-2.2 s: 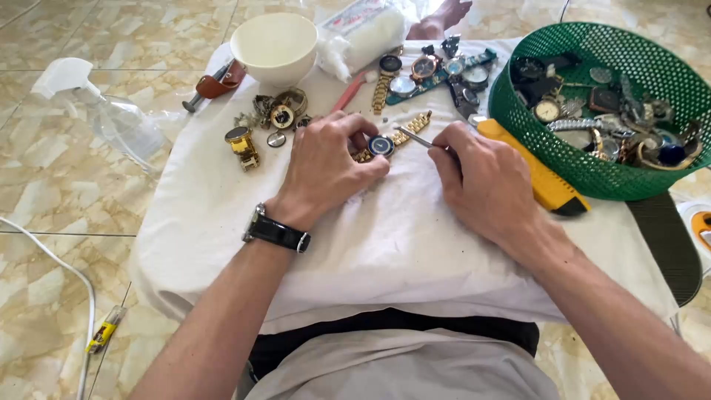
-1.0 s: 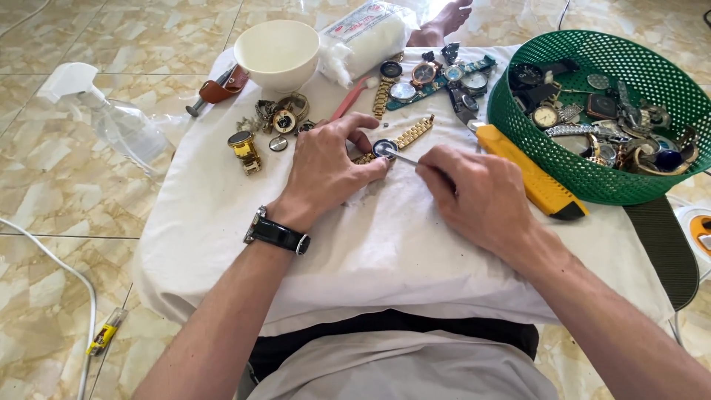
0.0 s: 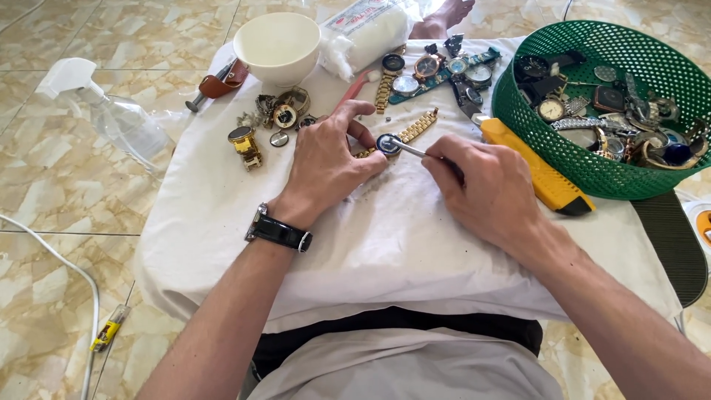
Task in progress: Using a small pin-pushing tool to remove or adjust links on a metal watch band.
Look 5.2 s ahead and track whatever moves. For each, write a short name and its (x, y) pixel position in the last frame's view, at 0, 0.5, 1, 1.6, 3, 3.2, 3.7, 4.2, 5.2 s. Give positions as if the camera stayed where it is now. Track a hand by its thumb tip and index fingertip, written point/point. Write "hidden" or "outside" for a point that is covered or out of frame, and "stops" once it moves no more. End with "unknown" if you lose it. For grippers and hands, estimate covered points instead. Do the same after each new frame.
left hand: (379, 160)/(374, 112) (378, 158)/(375, 113) (376, 157)/(376, 114) (375, 160)/(375, 116) (377, 161)/(395, 137) (378, 162)/(394, 139) (379, 162)/(392, 143) (375, 163)/(394, 132) (377, 163)/(395, 140)
right hand: (429, 159)/(431, 159) (438, 167)/(439, 173) (436, 165)/(436, 172) (430, 168)/(433, 176) (434, 164)/(435, 159) stops

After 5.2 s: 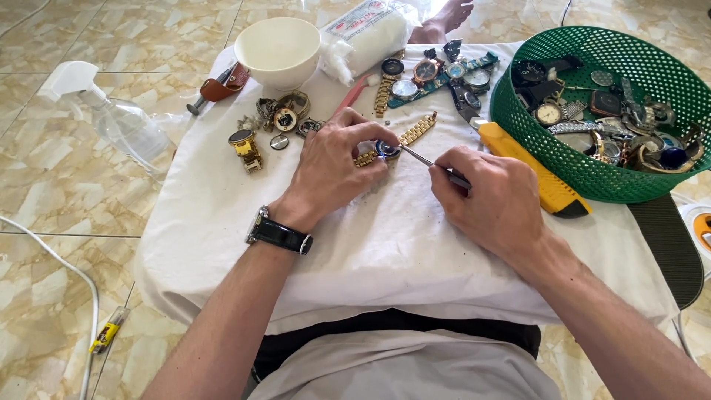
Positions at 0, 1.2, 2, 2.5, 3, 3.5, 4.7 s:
metal tweezers: (428, 162) (428, 163) (438, 157) (440, 156) (440, 159) (444, 153) (436, 157)
left hand: (379, 166)/(396, 144) (387, 164)/(393, 123) (388, 162)/(383, 118) (391, 163)/(379, 123) (394, 162)/(384, 123) (392, 163)/(382, 127) (388, 157)/(371, 143)
right hand: (437, 166)/(438, 164) (433, 166)/(437, 166) (445, 164)/(446, 161) (446, 161)/(450, 164) (446, 162)/(448, 167) (448, 156)/(445, 152) (443, 160)/(440, 157)

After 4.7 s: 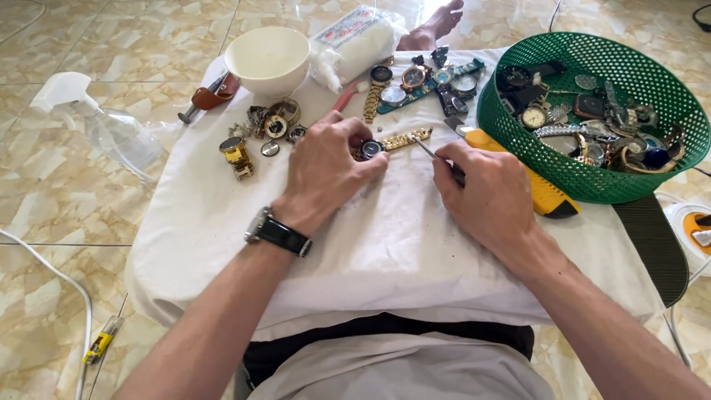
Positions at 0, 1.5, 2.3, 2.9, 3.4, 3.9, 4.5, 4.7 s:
right hand: (441, 159)/(438, 157) (447, 155)/(445, 150) (444, 157)/(441, 152) (448, 157)/(446, 153) (434, 164)/(433, 163) (433, 166)/(432, 162) (430, 167)/(429, 166) (426, 166)/(426, 165)

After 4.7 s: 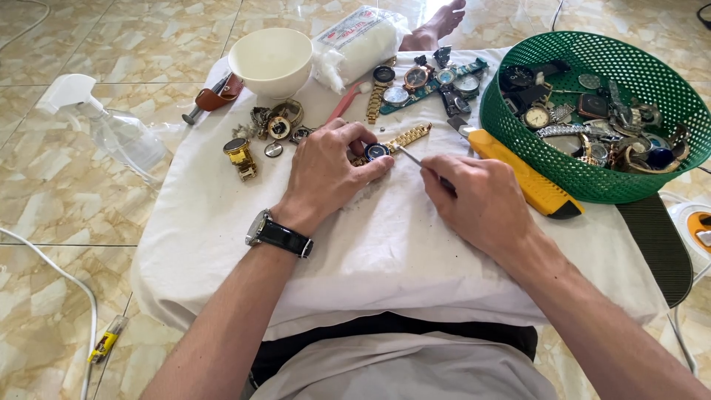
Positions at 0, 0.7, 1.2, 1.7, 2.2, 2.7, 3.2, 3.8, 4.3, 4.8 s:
left hand: (390, 163)/(375, 146) (386, 163)/(387, 143) (387, 162)/(389, 139) (385, 163)/(386, 140) (389, 164)/(375, 143) (390, 163)/(373, 143) (388, 163)/(373, 143) (393, 165)/(396, 137) (395, 171)/(396, 145) (393, 170)/(398, 131)
right hand: (423, 168)/(424, 167) (427, 168)/(427, 159) (430, 165)/(429, 161) (433, 159)/(430, 156) (423, 171)/(420, 163) (424, 170)/(422, 164) (433, 157)/(435, 156) (424, 165)/(428, 161) stops

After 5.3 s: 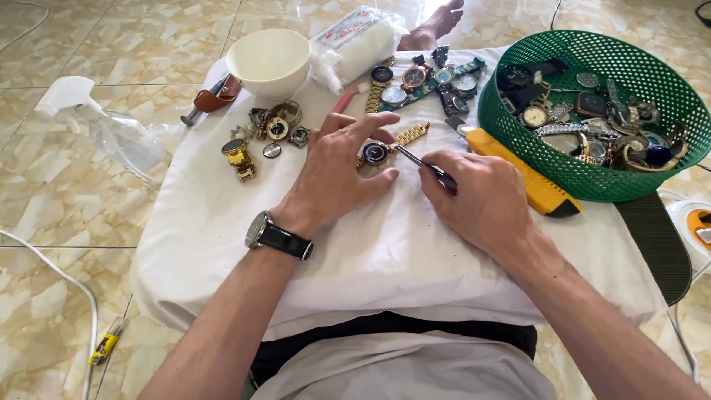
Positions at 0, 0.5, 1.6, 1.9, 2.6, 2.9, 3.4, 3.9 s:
metal tweezers: (422, 163) (422, 163) (423, 162) (423, 159) (426, 155) (428, 153) (448, 142) (430, 160)
left hand: (389, 174)/(399, 118) (390, 175)/(402, 121) (390, 172)/(398, 121) (388, 169)/(396, 122) (390, 148)/(386, 115) (386, 148)/(384, 117) (384, 142)/(384, 113) (389, 147)/(392, 126)
right hand: (425, 164)/(423, 158) (428, 167)/(426, 158) (426, 167)/(427, 156) (429, 165)/(429, 156) (434, 156)/(430, 151) (442, 152)/(439, 149) (455, 141)/(449, 134) (433, 165)/(432, 152)

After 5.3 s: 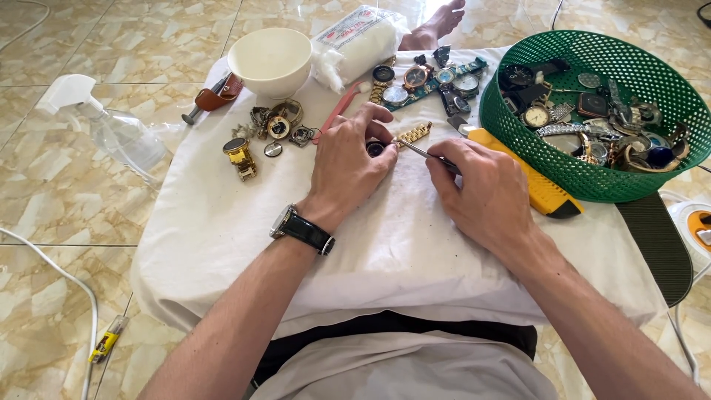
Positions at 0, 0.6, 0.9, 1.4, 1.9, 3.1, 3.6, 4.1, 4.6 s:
left hand: (394, 151)/(391, 123) (389, 141)/(391, 114) (391, 140)/(391, 115) (390, 138)/(392, 114) (391, 140)/(393, 117) (390, 139)/(392, 119) (392, 139)/(392, 121) (387, 161)/(372, 125) (386, 161)/(375, 127)

